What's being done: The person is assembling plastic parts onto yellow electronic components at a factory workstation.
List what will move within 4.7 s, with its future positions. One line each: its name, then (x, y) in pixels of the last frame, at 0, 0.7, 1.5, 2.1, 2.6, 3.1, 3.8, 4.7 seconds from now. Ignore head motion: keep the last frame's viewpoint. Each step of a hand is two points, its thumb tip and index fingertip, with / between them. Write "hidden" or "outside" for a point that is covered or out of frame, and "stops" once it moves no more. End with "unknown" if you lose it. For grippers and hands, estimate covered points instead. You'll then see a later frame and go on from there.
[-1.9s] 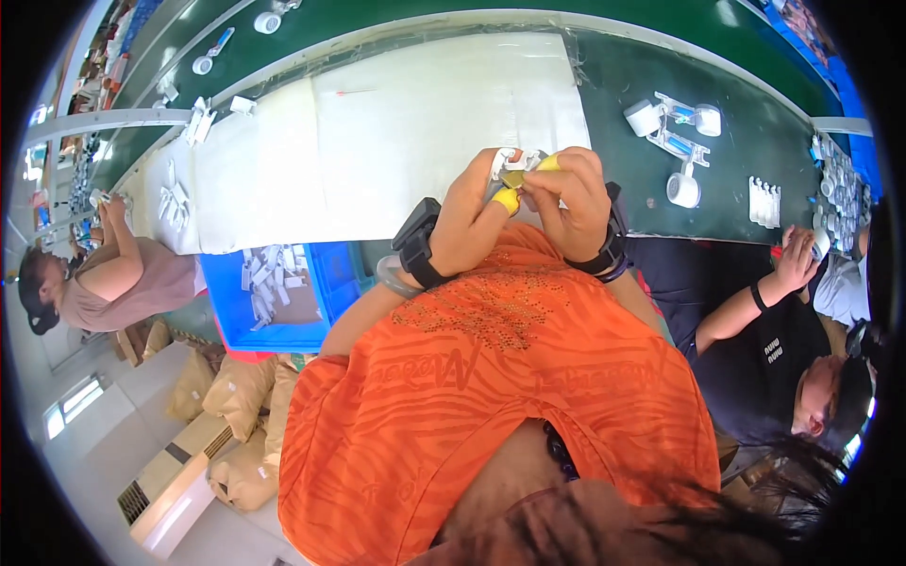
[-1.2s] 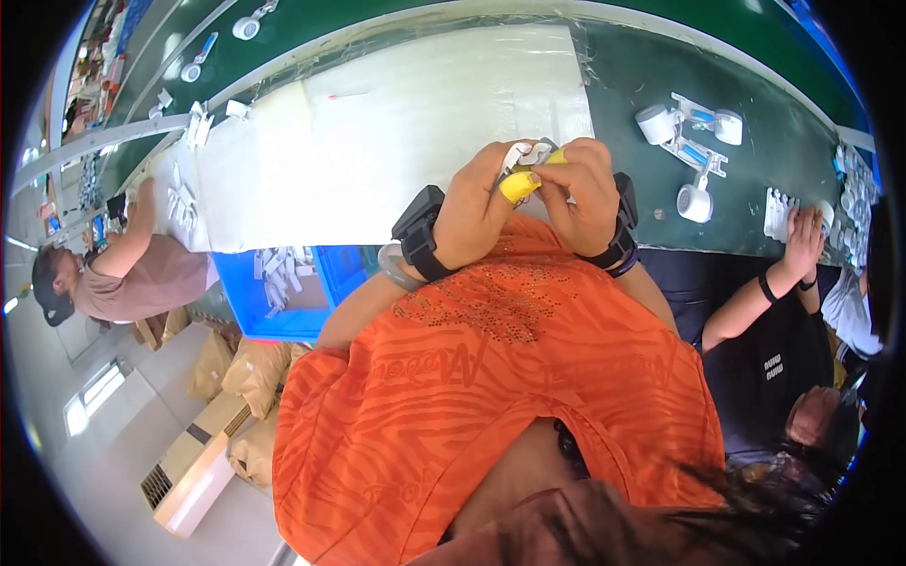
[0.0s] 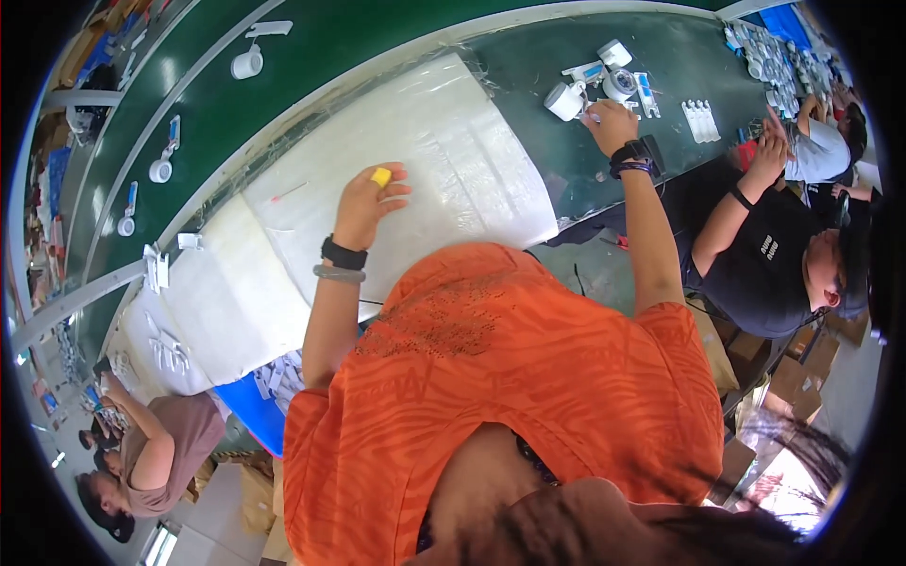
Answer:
white plastic cup assembly with blue handle: (568, 102) (447, 198) (397, 215) (408, 222) (407, 230) (406, 237) (403, 247) (394, 255)
left hand: (379, 171)/(396, 167) (469, 203)/(465, 183) (392, 203)/(409, 191) (411, 219)/(418, 193) (425, 237)/(431, 199) (425, 241)/(432, 203) (443, 242)/(434, 205) (434, 235)/(442, 211)
right hand: (588, 119)/(592, 107) (464, 193)/(457, 192) (441, 223)/(435, 221) (452, 214)/(445, 202) (447, 225)/(440, 217) (449, 225)/(441, 219) (452, 227)/(442, 222) (451, 233)/(443, 228)

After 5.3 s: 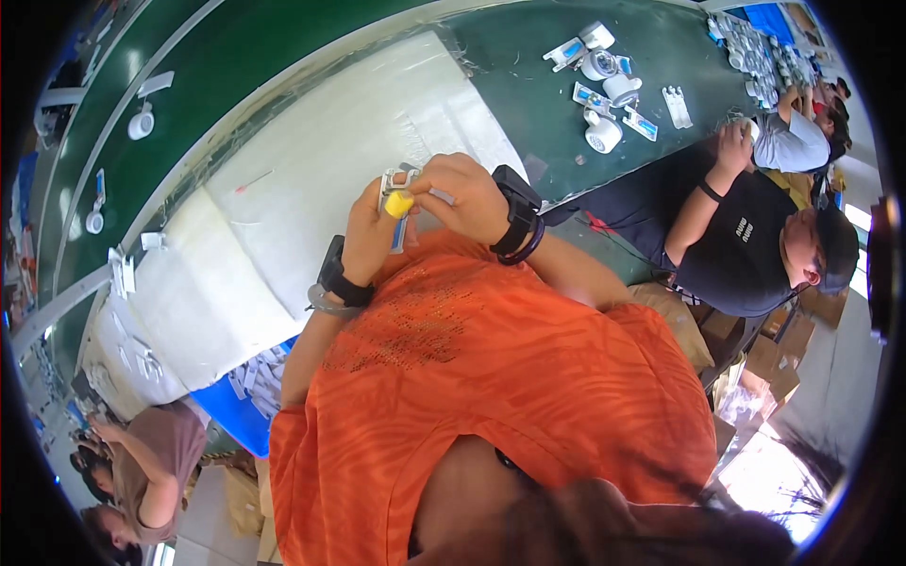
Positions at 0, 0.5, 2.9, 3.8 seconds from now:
white plastic cup assembly with blue handle: (403, 195) (419, 178) (141, 132) (141, 132)
white plastic cup assembly with blue handle: (602, 133) (594, 111) (409, 167) (423, 178)
left hand: (405, 194)/(410, 186) (381, 195)/(378, 187) (389, 170)/(404, 159) (412, 203)/(422, 171)
right hand: (422, 198)/(417, 192) (581, 109)/(586, 104) (436, 171)/(434, 159) (438, 186)/(433, 176)

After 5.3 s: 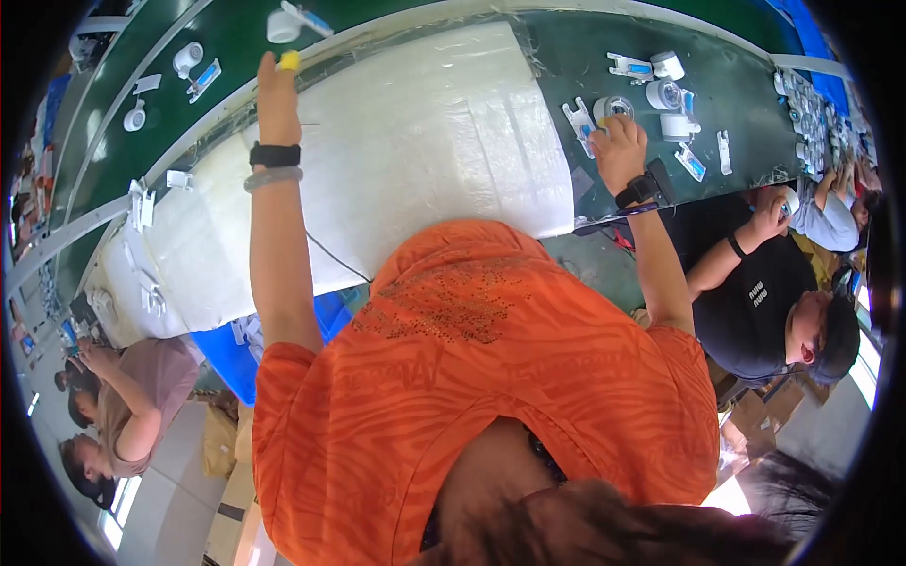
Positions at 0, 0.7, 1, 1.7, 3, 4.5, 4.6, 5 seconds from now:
white plastic cup assembly with blue handle: (289, 24) (176, 78) stops
white plastic cup assembly with blue handle: (607, 115) (525, 228) (513, 239) (469, 199) (630, 307) (268, 23) (259, 18) (216, 11)
white plastic cup assembly with blue handle: hidden (807, 238) (807, 238) (807, 238) (807, 238) (807, 238) (807, 238) (665, 95)
left hand: (296, 70)/(291, 53) (468, 207)/(479, 166) (460, 199)/(469, 176) (462, 175)/(476, 153) (448, 192)/(452, 157) (238, 26)/(261, 18) (240, 30)/(260, 27) (328, 92)/(348, 85)
right hand: (598, 143)/(597, 134) (490, 214)/(476, 202) (490, 231)/(475, 212) (501, 182)/(505, 173) (478, 199)/(477, 201) (518, 208)/(523, 195) (535, 196)/(539, 183) (645, 99)/(648, 90)

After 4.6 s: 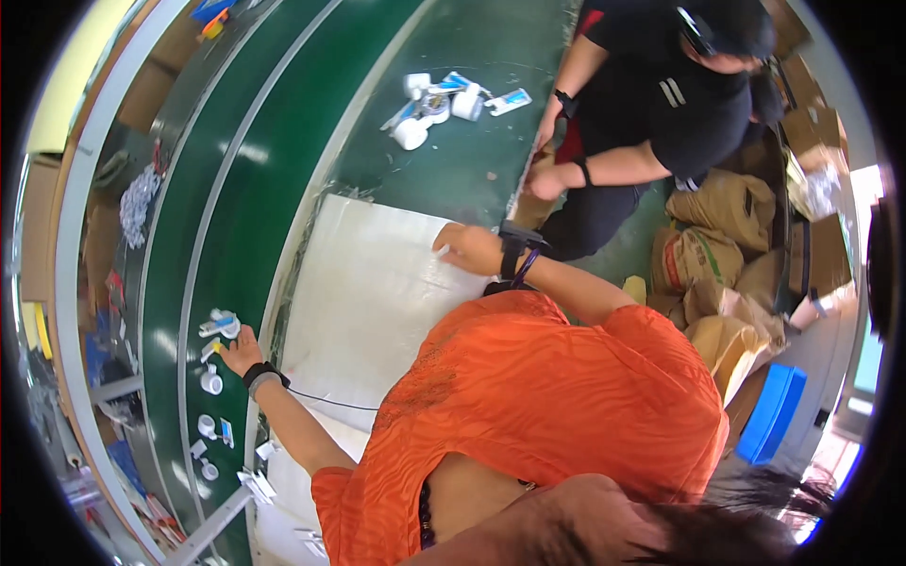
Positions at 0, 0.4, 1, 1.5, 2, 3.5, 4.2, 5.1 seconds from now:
white plastic cup assembly with blue handle: (222, 325) (194, 340) stops
white plastic cup assembly with blue handle: (409, 130) (415, 130) (403, 240) (356, 278) (377, 300) (357, 317) stops
left hand: (221, 339)/(231, 328) (297, 331)/(304, 317) (417, 281)/(367, 254) (414, 302)/(371, 279) (401, 301)/(394, 280) (368, 307)/(371, 285) (386, 312)/(375, 281) (389, 311)/(379, 280)
right hand: (445, 260)/(439, 251) (437, 120)/(432, 113) (399, 235)/(416, 226) (384, 249)/(383, 261) (402, 290)/(402, 288) (408, 298)/(403, 294) (398, 292)/(389, 290) (404, 289)/(393, 288)

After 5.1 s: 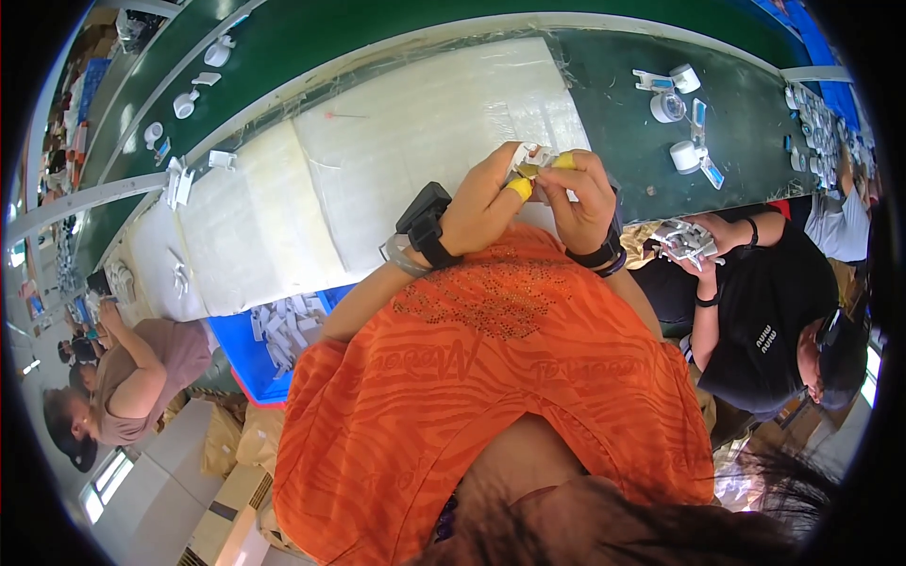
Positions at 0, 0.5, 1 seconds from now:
white plastic cup assembly with blue handle: (532, 167) (533, 171) (493, 151)
left hand: (517, 184)/(536, 152) (526, 186)/(535, 159) (471, 131)/(483, 132)
right hand: (542, 182)/(544, 174) (542, 184)/(542, 176) (539, 163)/(542, 145)

